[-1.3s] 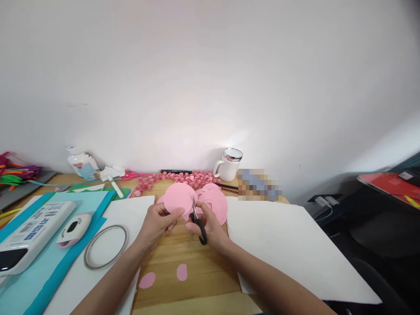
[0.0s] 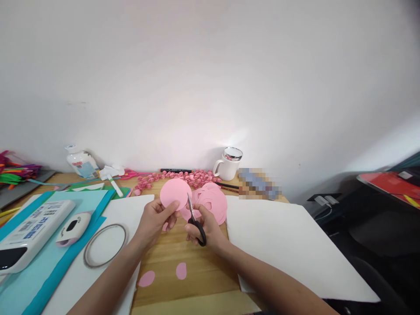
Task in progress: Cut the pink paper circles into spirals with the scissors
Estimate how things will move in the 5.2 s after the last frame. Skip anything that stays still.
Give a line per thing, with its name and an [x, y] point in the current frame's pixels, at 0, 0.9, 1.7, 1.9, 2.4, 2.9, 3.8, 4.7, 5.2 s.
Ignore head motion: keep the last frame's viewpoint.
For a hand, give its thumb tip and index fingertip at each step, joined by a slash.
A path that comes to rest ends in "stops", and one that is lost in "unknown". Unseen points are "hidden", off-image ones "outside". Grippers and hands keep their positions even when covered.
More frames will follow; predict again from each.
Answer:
pink paper circle: [175, 194] [177, 200] [177, 197] [178, 193] [180, 199] [181, 198] [179, 195] [182, 200] [181, 199]
left hand: [180, 202]/[176, 212] [185, 210]/[174, 222] [182, 207]/[173, 218] [181, 204]/[176, 213] [185, 209]/[178, 220] [184, 209]/[176, 219] [179, 202]/[175, 210] [185, 208]/[176, 219] [183, 207]/[173, 218]

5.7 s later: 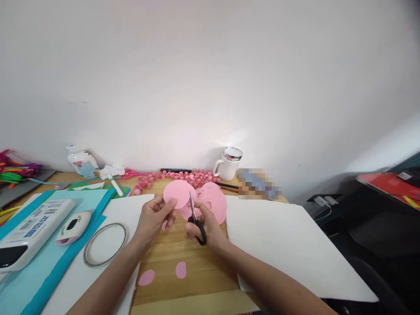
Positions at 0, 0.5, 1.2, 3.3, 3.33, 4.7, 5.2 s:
left hand: [179, 201]/[175, 209] [185, 210]/[174, 221] [183, 209]/[175, 219] [216, 273]/[212, 279] [216, 273]/[212, 279] [188, 206]/[182, 222] [187, 206]/[179, 220]
right hand: [183, 226]/[188, 210] [181, 234]/[188, 208] [181, 233]/[189, 211] [187, 217]/[193, 208] [187, 217]/[193, 208] [179, 233]/[189, 212] [181, 229]/[191, 216]

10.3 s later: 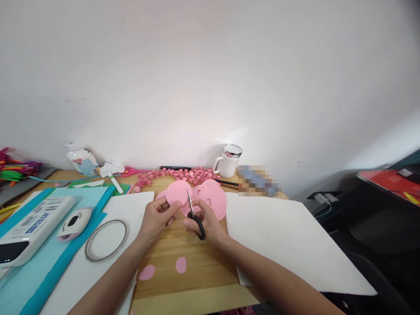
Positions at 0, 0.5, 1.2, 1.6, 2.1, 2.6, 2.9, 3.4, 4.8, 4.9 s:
right hand: [182, 222]/[190, 211] [178, 229]/[187, 213] [180, 228]/[190, 211] [180, 226]/[190, 211] [181, 222]/[191, 211] [179, 225]/[189, 215] [180, 228]/[190, 212] [180, 227]/[191, 213] [179, 232]/[188, 214] [180, 232]/[187, 214]

